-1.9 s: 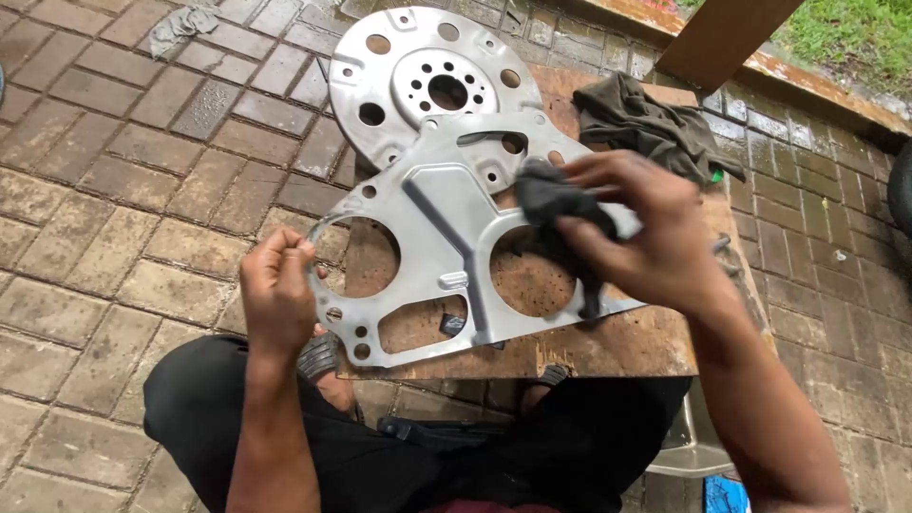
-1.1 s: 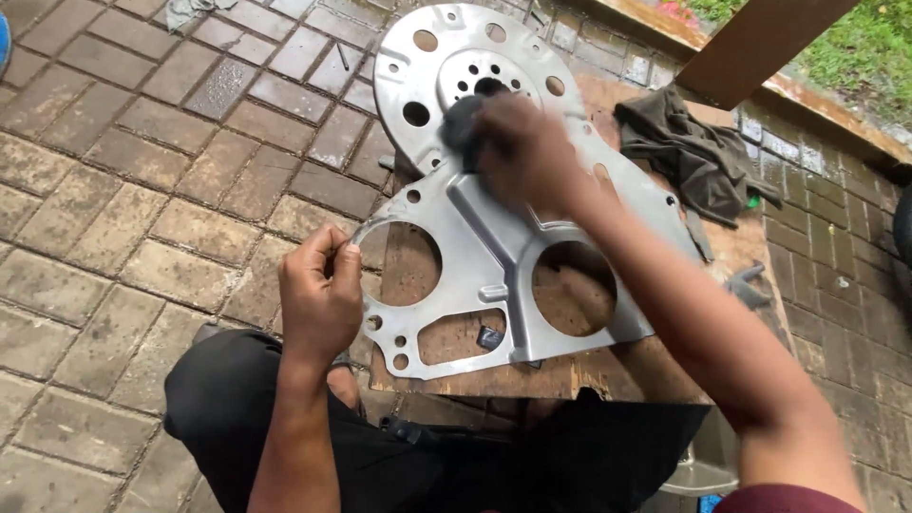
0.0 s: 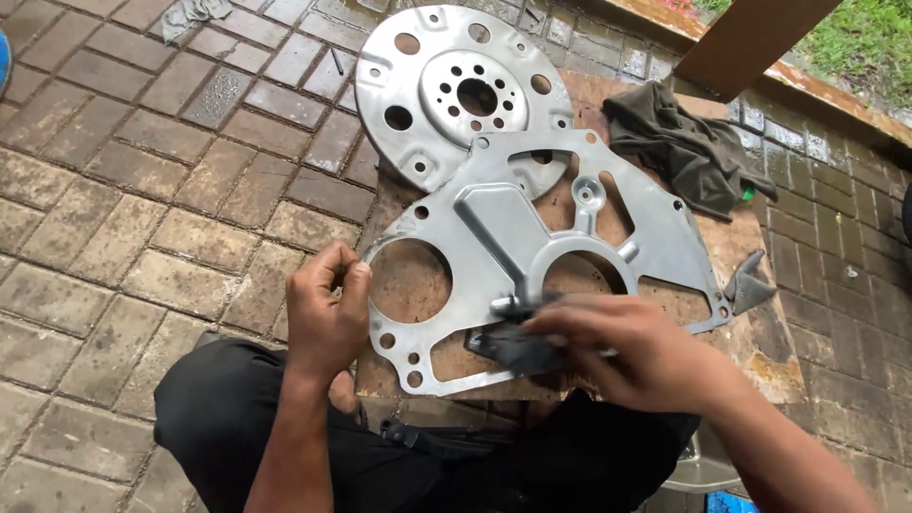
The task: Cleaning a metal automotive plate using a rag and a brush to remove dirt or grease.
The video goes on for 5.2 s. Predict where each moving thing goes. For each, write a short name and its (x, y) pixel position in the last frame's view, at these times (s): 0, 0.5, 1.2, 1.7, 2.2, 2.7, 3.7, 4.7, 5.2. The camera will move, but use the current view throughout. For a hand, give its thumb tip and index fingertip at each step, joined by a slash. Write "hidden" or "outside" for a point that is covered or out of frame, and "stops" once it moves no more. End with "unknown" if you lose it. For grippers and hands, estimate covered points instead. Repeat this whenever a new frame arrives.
silver metal engine plate with cutouts: (542, 242) (535, 239) (517, 244) (509, 228) (509, 223) (488, 234) (498, 231) (521, 232) (521, 232)
dark grey rag: (516, 339) (761, 288) (765, 282) (765, 277) (766, 286) stops
paintbrush with red-tipped yellow handle: hidden hidden hidden hidden hidden hidden hidden (823, 452) (850, 426)
left hand: (360, 269)/(363, 289) (349, 258)/(348, 276) (355, 277)/(340, 272) (303, 250)/(290, 247) (324, 237)/(308, 236) (322, 249)/(312, 248) (289, 241)/(309, 252) (226, 152)/(255, 169) (290, 175)/(308, 199)
right hand: (569, 339)/(527, 330) (813, 253)/(804, 232) (795, 309)/(796, 277) (772, 300)/(784, 284) (717, 310)/(720, 296) (899, 373)/outside (669, 428)/(670, 430) (800, 418)/(839, 425) (825, 386)/(853, 415)

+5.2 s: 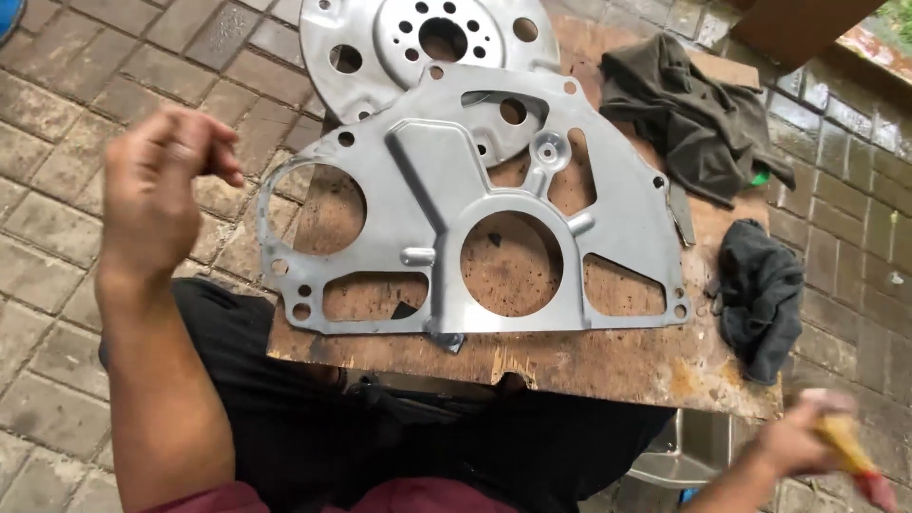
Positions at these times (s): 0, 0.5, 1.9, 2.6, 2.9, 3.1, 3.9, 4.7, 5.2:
paintbrush with red-tipped yellow handle: (846, 447) (883, 154) (448, 182) (418, 134) (409, 238) (416, 160) (272, 137) (346, 315) (449, 114)
left hand: (200, 116)/(232, 145) (274, 170)/(276, 174) (281, 168)/(265, 201) (279, 163)/(263, 198) (280, 166)/(265, 198) (280, 165)/(263, 198) (221, 151)/(257, 172) (129, 151)/(149, 149) (136, 147)/(154, 147)
right hand: (828, 402)/(853, 437) outside (422, 205)/(408, 197) (387, 142)/(370, 118) (382, 253)/(376, 244) (388, 178)/(369, 153) (258, 198)/(254, 173) (284, 327)/(253, 293) (374, 153)/(369, 115)

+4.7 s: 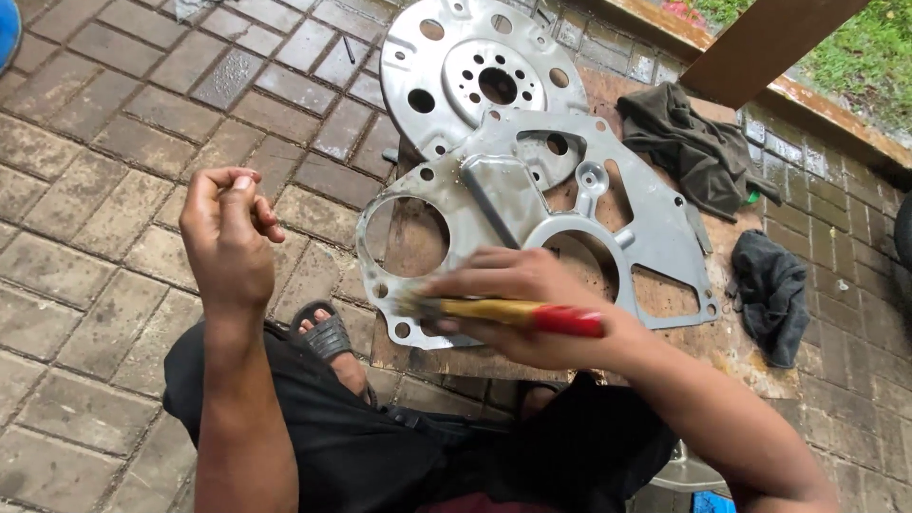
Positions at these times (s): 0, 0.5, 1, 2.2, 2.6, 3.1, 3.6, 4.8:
paintbrush with red-tipped yellow handle: (499, 312) (538, 147) (578, 88) (662, 134) (652, 149) (657, 147) (719, 135) (726, 225)
left hand: (242, 181)/(255, 180) (253, 177)/(265, 177) (264, 177)/(279, 181) (340, 202)/(353, 222) (357, 221)/(350, 233) (355, 222)/(353, 234) (354, 222)/(352, 235) (349, 223)/(344, 231)
right hand: (442, 326)/(414, 297) (469, 180)/(465, 148) (529, 119)/(530, 96) (623, 145)/(628, 159) (609, 172)/(612, 168) (627, 144)/(623, 167) (663, 159)/(664, 127) (661, 251)/(660, 246)

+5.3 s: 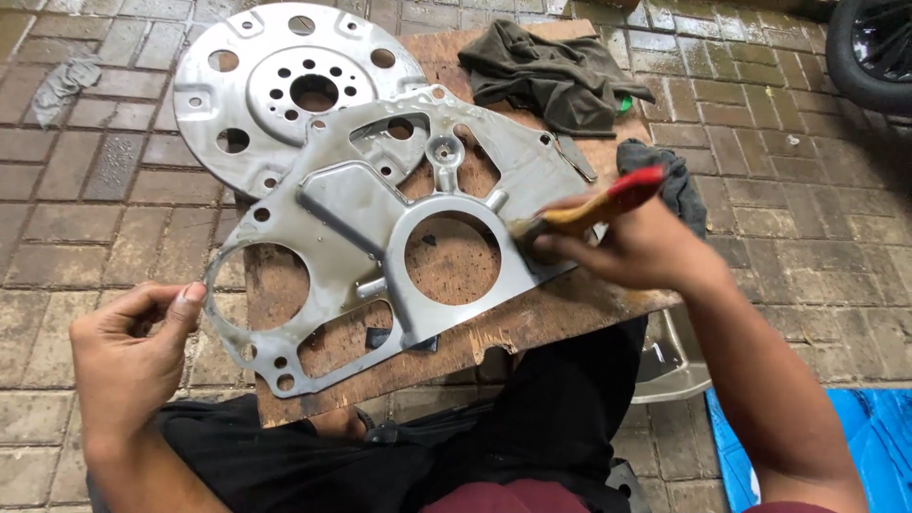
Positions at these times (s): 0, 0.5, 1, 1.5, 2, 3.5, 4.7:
paintbrush with red-tipped yellow handle: (584, 211) (652, 236) (612, 260) (612, 204) (451, 207) (413, 383) (569, 275)
right hand: (543, 250)/(526, 221) (589, 263)/(596, 238) (534, 277)/(532, 247) (538, 207)/(555, 206) (439, 228)/(415, 211) (354, 402)/(343, 360) (507, 304)/(506, 282)

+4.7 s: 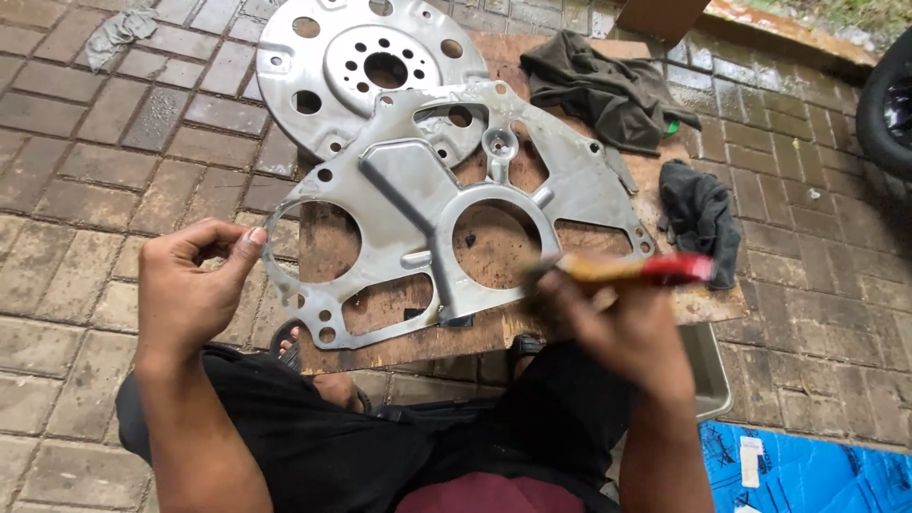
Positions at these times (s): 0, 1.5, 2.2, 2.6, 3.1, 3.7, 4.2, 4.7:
silver metal engine plate with cutouts: (459, 197) (448, 199) (454, 215) (464, 197) (460, 196) (460, 198) (458, 205) (460, 215)
paintbrush with red-tipped yellow handle: (613, 271) (327, 338) (495, 266) (446, 99) (396, 73) (480, 117) (492, 137) (489, 162)
left hand: (262, 233)/(259, 246) (256, 232)/(261, 241) (266, 268)/(262, 282) (272, 234)/(268, 241) (278, 231)/(277, 242) stops
right hand: (548, 290)/(549, 270) (319, 355)/(272, 314) (451, 279)/(427, 253) (413, 121)/(406, 104) (393, 94)/(409, 113) (451, 159)/(435, 126) (469, 162)/(450, 136) (460, 181)/(450, 159)

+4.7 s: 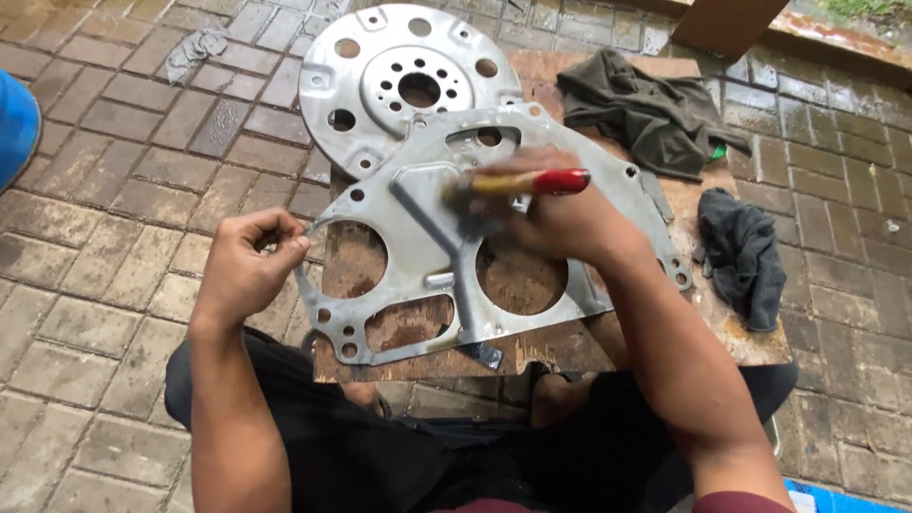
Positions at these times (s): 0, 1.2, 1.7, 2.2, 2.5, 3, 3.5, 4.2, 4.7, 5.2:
silver metal engine plate with cutouts: (482, 234) (484, 225) (487, 220) (484, 220) (484, 222) (484, 220) (482, 221) (486, 219) stops
paintbrush with red-tipped yellow handle: (510, 184) (588, 138) (561, 143) (532, 152) (528, 150) (522, 162) (512, 156) (511, 173) (590, 121) (577, 137)
left hand: (305, 242)/(305, 249) (273, 225)/(291, 238) (293, 254)/(291, 263) (304, 253)/(297, 260) stops
right hand: (480, 202)/(471, 179) (526, 153)/(541, 134) (498, 164)/(496, 158) (485, 169)/(494, 145) (480, 181)/(493, 192) (473, 177)/(470, 144) (468, 185)/(475, 150) (481, 188)/(465, 158) (549, 144)/(556, 158) (544, 164)/(536, 149)

